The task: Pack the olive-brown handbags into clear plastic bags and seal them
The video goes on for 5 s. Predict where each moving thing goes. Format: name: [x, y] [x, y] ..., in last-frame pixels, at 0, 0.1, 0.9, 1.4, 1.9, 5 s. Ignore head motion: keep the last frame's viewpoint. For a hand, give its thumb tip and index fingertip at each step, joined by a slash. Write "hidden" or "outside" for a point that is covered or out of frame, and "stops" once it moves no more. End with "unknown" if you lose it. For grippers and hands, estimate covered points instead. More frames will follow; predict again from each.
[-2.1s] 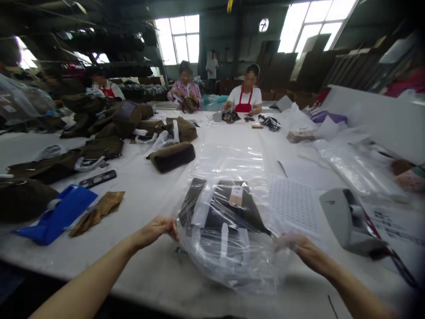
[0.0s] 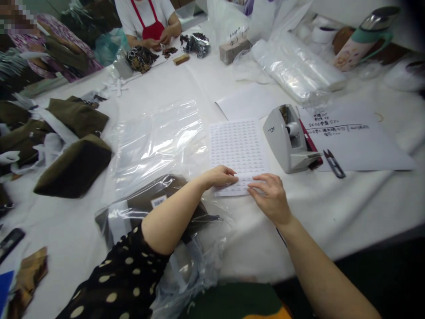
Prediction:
olive-brown handbag: [143, 213] [143, 213] [143, 213] [143, 213] [151, 237] [110, 282]
clear plastic bag: [163, 239] [163, 239] [163, 239] [163, 239] [166, 256] [63, 287]
left hand: [239, 181]/[239, 180] [240, 182]/[242, 179] [236, 186]/[241, 176] [235, 182]/[236, 172] [101, 304]/[105, 284] unknown
right hand: [251, 188]/[250, 186] [244, 187]/[244, 182] [242, 190]/[242, 189] [245, 191]/[246, 192] [74, 240]/[101, 233] [87, 100]/[82, 117]

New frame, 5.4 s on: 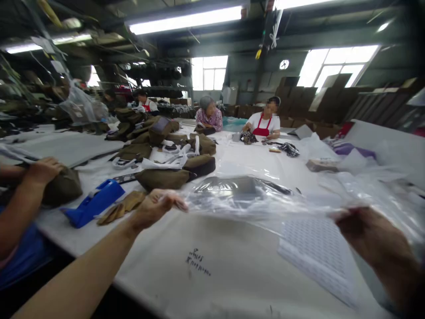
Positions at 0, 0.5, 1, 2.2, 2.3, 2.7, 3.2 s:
olive-brown handbag: [236, 191] [239, 221] [241, 228] [239, 221] [240, 222] [244, 223] [239, 230]
clear plastic bag: [249, 199] [236, 244] [241, 253] [241, 243] [241, 245] [246, 249] [241, 252]
left hand: [175, 196]/[184, 205] [179, 275]/[186, 280] [225, 232]/[223, 233] [236, 244]/[232, 228] [236, 244]/[233, 228] [234, 245]/[231, 230] [231, 247]/[224, 231]
right hand: [351, 204]/[350, 207] outside/[271, 276] [229, 311]/outside outside outside [347, 255]/[356, 269] [237, 218]/[240, 207]

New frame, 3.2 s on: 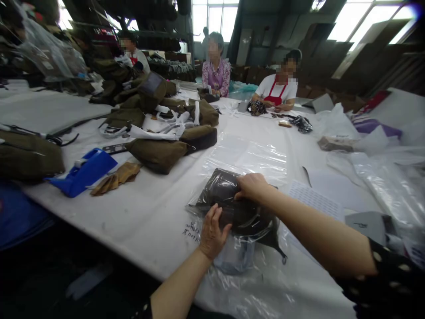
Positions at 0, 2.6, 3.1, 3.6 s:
olive-brown handbag: [238, 208] hidden [229, 214] [225, 223]
clear plastic bag: [238, 230] hidden [227, 227] [221, 235]
right hand: [236, 197]/[241, 186] outside [313, 249]/[320, 260] [211, 229]/[218, 220]

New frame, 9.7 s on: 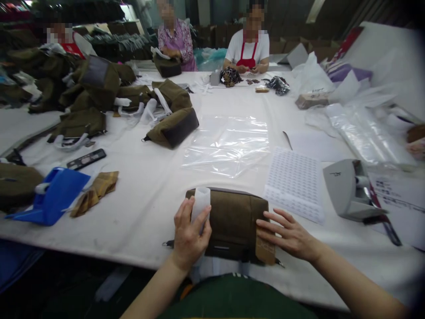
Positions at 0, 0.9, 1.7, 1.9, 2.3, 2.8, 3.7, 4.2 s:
olive-brown handbag: [227, 226] [225, 224] [224, 225] [225, 222] [226, 219] [228, 225] [223, 199] [223, 199]
left hand: [205, 223]/[210, 210] [228, 218]/[226, 218] [217, 220]/[220, 203] [220, 231]/[218, 207] [222, 218]/[219, 197] [223, 224]/[222, 199] [210, 167]/[210, 156] [203, 172]/[203, 174]
right hand: [272, 237]/[258, 237] [255, 219]/[252, 213] [224, 233]/[223, 211] [233, 227]/[233, 207] [229, 214]/[231, 196] [233, 215]/[233, 197] [225, 157]/[217, 151] [255, 177]/[252, 181]

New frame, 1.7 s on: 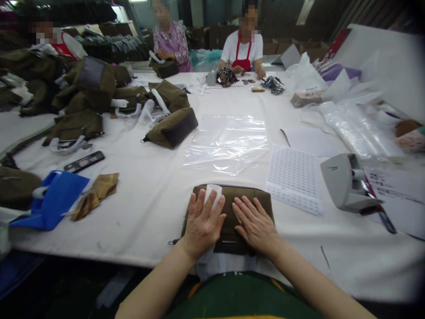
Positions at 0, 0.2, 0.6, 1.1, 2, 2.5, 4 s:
olive-brown handbag: [229, 220] [230, 218] [230, 215] [233, 220] [226, 196] stops
clear plastic bag: [227, 144] [227, 144] [227, 144] [227, 144] [226, 143] [227, 145] [231, 135]
left hand: [224, 215]/[227, 198] [227, 226]/[224, 203] [227, 213]/[224, 193] [229, 218]/[227, 195] [212, 165]/[211, 154] [206, 170]/[205, 172] [204, 122]/[197, 128]
right hand: [231, 228]/[229, 206] [239, 222]/[238, 202] [234, 209]/[235, 192] [237, 210]/[237, 192] [226, 155]/[218, 149] [256, 174]/[253, 177] [264, 133]/[267, 133]

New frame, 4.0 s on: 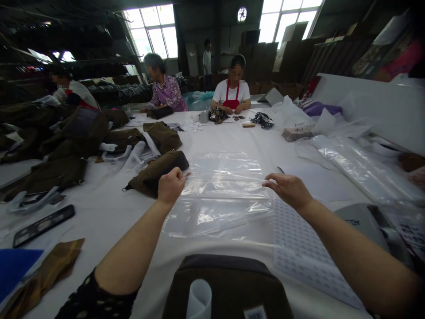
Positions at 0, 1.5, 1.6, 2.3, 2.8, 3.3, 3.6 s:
olive-brown handbag: [226, 291] outside outside outside hidden hidden outside
clear plastic bag: [224, 191] outside outside outside hidden hidden hidden
left hand: [191, 177]/[184, 183] outside outside unknown
right hand: [262, 186]/[266, 184] outside outside unknown

